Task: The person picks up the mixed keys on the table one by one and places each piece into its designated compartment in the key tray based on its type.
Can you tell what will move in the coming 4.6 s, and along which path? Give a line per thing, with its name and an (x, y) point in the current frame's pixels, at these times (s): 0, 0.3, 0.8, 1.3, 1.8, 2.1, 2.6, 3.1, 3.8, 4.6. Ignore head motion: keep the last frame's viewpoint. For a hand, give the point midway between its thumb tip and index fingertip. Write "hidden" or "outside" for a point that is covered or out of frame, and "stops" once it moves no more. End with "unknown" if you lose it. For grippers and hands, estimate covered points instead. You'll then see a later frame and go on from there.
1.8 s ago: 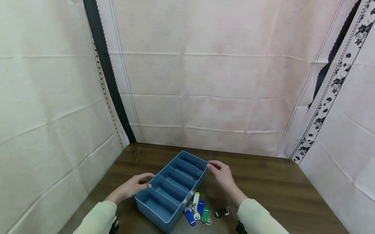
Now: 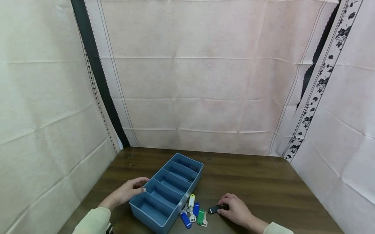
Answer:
key with black tag: (214, 209) (214, 203) (215, 202) (215, 201) (215, 198) (217, 195) (223, 193) (224, 193) (222, 191) (221, 190)
right hand: (216, 209) (217, 206) (220, 203) (220, 203) (220, 201) (220, 199) (225, 199) (225, 199) (222, 199) (225, 194)

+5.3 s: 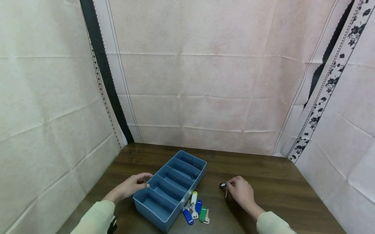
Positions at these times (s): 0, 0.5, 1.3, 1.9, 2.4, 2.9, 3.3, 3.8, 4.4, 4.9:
key with black tag: (224, 187) (221, 183) (215, 175) (209, 170) (201, 163) (192, 161) (188, 162) (191, 176) stops
right hand: (226, 184) (224, 179) (218, 171) (211, 165) (203, 158) (195, 156) (189, 156) (187, 157) (192, 159) (200, 160)

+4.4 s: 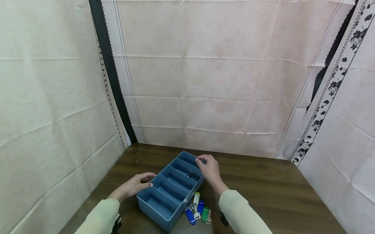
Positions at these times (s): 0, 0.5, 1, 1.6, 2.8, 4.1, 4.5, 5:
right hand: (195, 159) (203, 161) (210, 165) (211, 174) (209, 209) (204, 220) (205, 219) (207, 207)

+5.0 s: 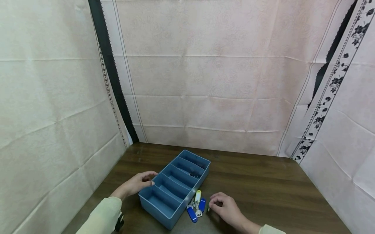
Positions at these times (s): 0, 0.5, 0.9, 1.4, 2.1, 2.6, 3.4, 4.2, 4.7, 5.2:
key with green tag: (209, 207) (208, 199) (205, 193) (199, 182) (189, 174) (183, 173) hidden hidden hidden hidden
right hand: (208, 205) (207, 195) (205, 188) (199, 176) (188, 166) (183, 166) (181, 166) (192, 165) (204, 174) (205, 189)

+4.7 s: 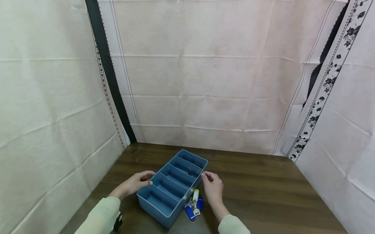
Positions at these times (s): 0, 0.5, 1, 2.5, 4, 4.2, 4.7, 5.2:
key with blue tag: (200, 203) (200, 203) (200, 203) (203, 202) (206, 198) (206, 196) (205, 192) (204, 188)
right hand: (201, 173) (203, 188) (202, 201) (205, 205) (207, 192) (207, 189) (206, 185) (205, 181)

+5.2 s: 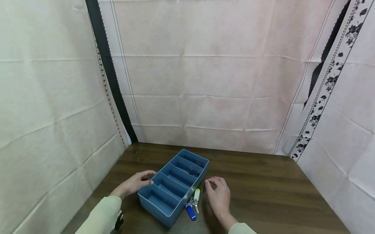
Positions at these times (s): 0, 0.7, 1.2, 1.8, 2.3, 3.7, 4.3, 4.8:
key with blue tag: (204, 188) (202, 183) (197, 181) (187, 181) (176, 183) (178, 198) stops
right hand: (206, 181) (202, 175) (197, 174) (186, 174) (175, 175) (170, 176) (180, 176) (192, 179)

